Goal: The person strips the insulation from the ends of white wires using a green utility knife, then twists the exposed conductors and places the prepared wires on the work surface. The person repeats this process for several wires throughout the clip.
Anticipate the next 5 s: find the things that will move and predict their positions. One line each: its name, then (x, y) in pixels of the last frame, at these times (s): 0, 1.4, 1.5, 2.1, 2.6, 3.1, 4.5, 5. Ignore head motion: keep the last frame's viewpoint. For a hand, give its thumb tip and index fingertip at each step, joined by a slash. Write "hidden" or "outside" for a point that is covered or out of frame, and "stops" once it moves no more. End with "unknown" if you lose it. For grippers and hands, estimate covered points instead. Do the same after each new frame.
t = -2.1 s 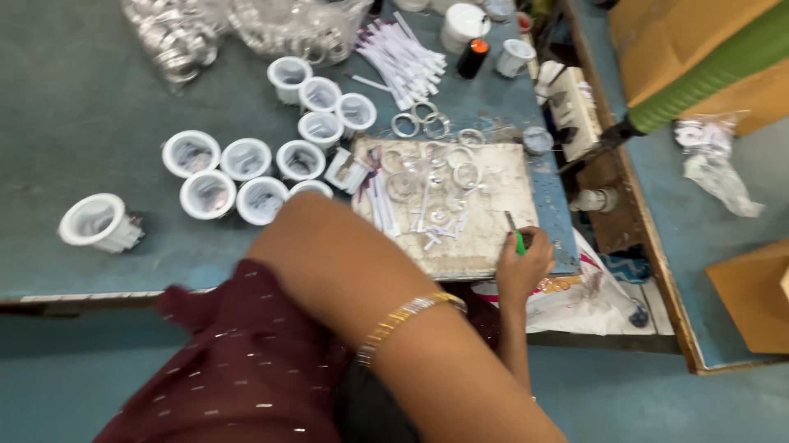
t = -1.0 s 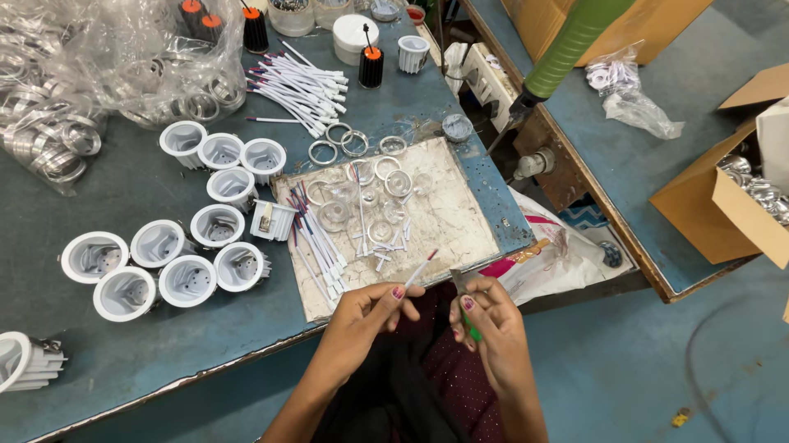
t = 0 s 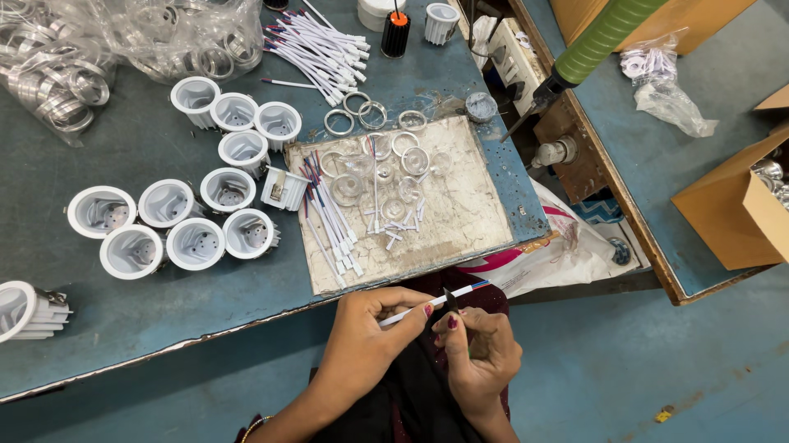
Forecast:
white connector wire: (428, 305) (429, 308) (429, 308) (435, 315) (437, 318) (433, 307) (431, 307) (437, 312)
left hand: (427, 313)/(437, 307) (428, 314)/(436, 313) (428, 315)/(437, 312) (434, 326)/(438, 324) (434, 336)/(438, 322) (433, 320)/(434, 303) (429, 317)/(427, 309) (435, 320)/(440, 318)
right hand: (450, 319)/(459, 321) (453, 321)/(459, 321) (452, 323)/(459, 323) (451, 327)/(455, 333) (455, 328)/(458, 335) (449, 318)/(452, 323) (440, 318)/(442, 320) (451, 320)/(448, 326)

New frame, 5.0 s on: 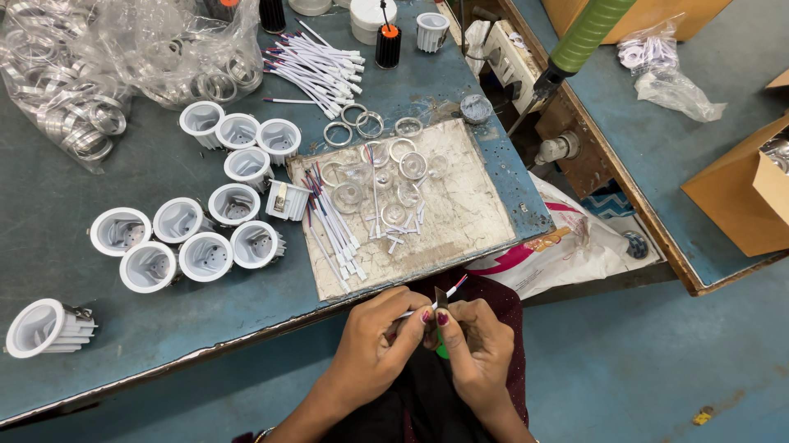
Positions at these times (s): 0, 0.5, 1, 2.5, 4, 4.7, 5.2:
green utility knife: (441, 324) (439, 327) (436, 293) (454, 214) stops
white connector wire: (428, 310) (422, 311) (391, 275) (413, 305) (413, 296) (406, 300) (397, 290)
left hand: (426, 318)/(432, 316) (421, 320)/(425, 320) (385, 278)/(392, 274) (406, 310)/(384, 301) (404, 306)/(413, 296) (405, 304)/(389, 297) (400, 300)/(397, 285)
right hand: (443, 317)/(441, 323) (441, 315)/(437, 323) (440, 275)/(437, 281) (420, 305)/(415, 295) (409, 301)/(413, 272) (413, 295)/(411, 290) (416, 289)/(417, 277)

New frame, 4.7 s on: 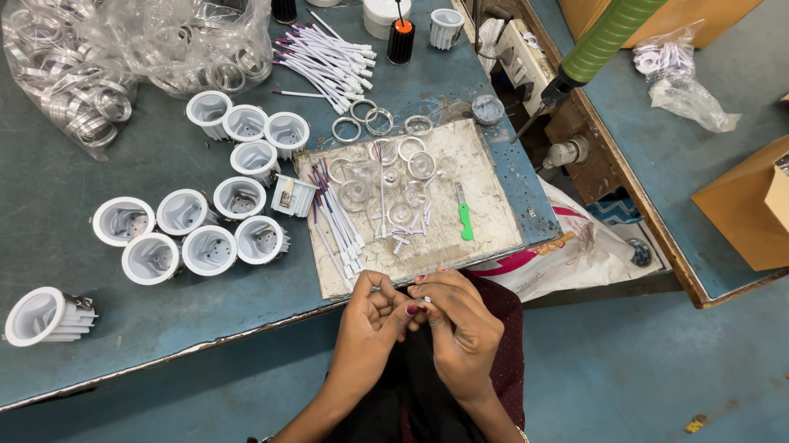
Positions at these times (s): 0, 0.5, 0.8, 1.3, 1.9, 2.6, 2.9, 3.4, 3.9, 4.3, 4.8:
white connector wire: (413, 300) (404, 290) (405, 296) (411, 310) (388, 314) (394, 312) (390, 317) (379, 353) (372, 423) (168, 173) outside
left hand: (411, 305)/(394, 297) (406, 300)/(403, 284) (402, 299)/(400, 291) (407, 313)/(406, 306) (387, 308)/(394, 308) (401, 314)/(402, 309) (394, 316)/(399, 313) (397, 353)/(395, 350) (399, 441)/(397, 435) (163, 132)/(197, 153) outside
right hand: (421, 296)/(419, 290) (423, 290)/(425, 277) (424, 297)/(424, 292) (432, 304)/(424, 303) (421, 305)/(419, 293) (419, 312)/(412, 311) (411, 318)/(404, 319) (409, 364)/(411, 363) outside/(444, 434) (504, 242)/(499, 242) (430, 211)/(429, 209)

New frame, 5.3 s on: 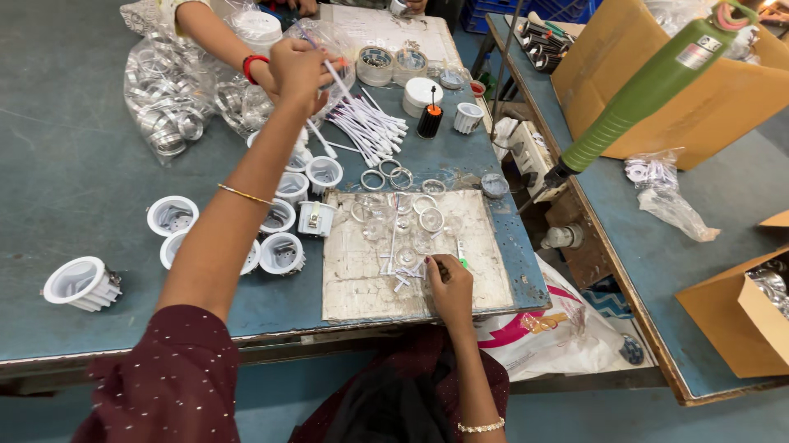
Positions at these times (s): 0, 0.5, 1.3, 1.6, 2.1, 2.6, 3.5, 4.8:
white connector wire: (335, 79) (313, 107) hidden hidden hidden hidden hidden hidden
white connector wire: (393, 236) (393, 236) (393, 236) (393, 236) (394, 185) (363, 192) (364, 198) (401, 272)
white connector wire: hidden hidden hidden hidden hidden hidden (370, 169) (403, 262)
left hand: (333, 16)/(335, 23) (318, 28)/(286, 21) (380, 202)/(377, 202) (367, 182)/(366, 183) (375, 178)/(390, 185) (345, 160)/(359, 170) (352, 170)/(364, 170) (395, 274)/(415, 272)
right hand: (427, 256)/(429, 257) (427, 258)/(428, 260) (441, 242)/(444, 235) (374, 249)/(387, 255) (376, 211)/(379, 213) (366, 102)/(368, 98) (381, 202)/(380, 196) (404, 328)/(405, 313)

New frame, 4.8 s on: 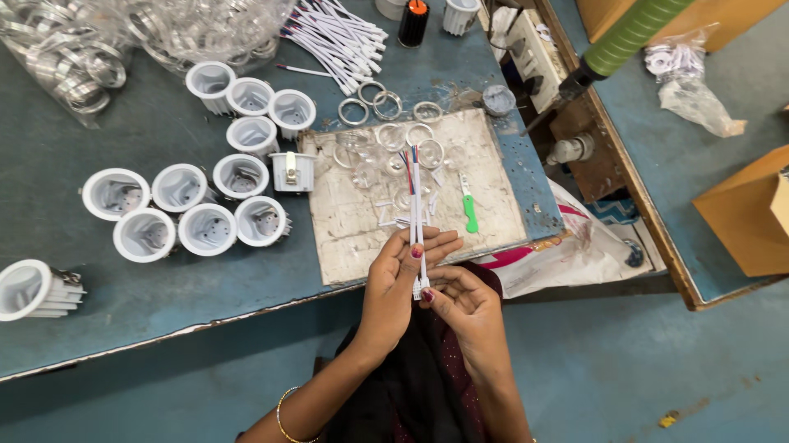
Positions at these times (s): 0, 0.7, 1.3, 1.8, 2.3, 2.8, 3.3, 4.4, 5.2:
white connector wire: (413, 224) (419, 230) (421, 229) (417, 229) (403, 256) (407, 266) (410, 271) (403, 277) (382, 247)
white connector wire: (420, 221) (429, 229) (429, 226) (426, 227) (412, 254) (416, 265) (419, 267) (412, 275) (422, 239)
left hand: (416, 242)/(437, 234) (425, 246)/(449, 241) (424, 249)/(443, 244) (419, 249)/(440, 247) (408, 240)/(427, 232) (422, 256)/(439, 252) (426, 262)/(442, 264) (404, 264)/(427, 284) (384, 217)/(408, 214)
right hand: (429, 293)/(427, 275) (441, 301)/(437, 284) (428, 300)/(424, 284) (426, 297)/(419, 290) (416, 316)/(409, 313) (410, 322)/(404, 319) (410, 323)/(403, 318) (406, 325)/(400, 321) (417, 298)/(409, 295)

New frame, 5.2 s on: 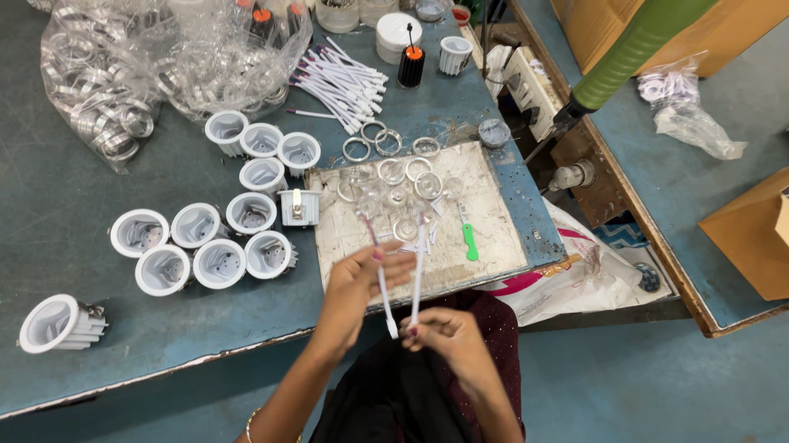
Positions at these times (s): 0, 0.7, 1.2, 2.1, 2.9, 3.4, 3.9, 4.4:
white connector wire: (381, 277) (349, 194) (341, 187) (389, 274) (413, 288) (428, 296) (445, 290) (447, 293)
white connector wire: (419, 268) hidden hidden (473, 196) stops
white connector wire: hidden hidden hidden (396, 263) (422, 281) (439, 289) (452, 285) (454, 288)
left hand: (377, 248)/(402, 245) (342, 145)/(363, 144) (330, 138)/(354, 138) (382, 249)/(406, 239) (414, 263)/(440, 267) (436, 276)/(460, 281) (461, 308)/(474, 292) (457, 308)/(476, 298)
right hand: (414, 328)/(406, 325) (399, 115)/(407, 115) (344, 86)/(355, 95) (428, 324)/(416, 310) (435, 348)/(417, 332) (431, 353)/(417, 348) (441, 350)/(427, 349) (439, 355)/(424, 357)

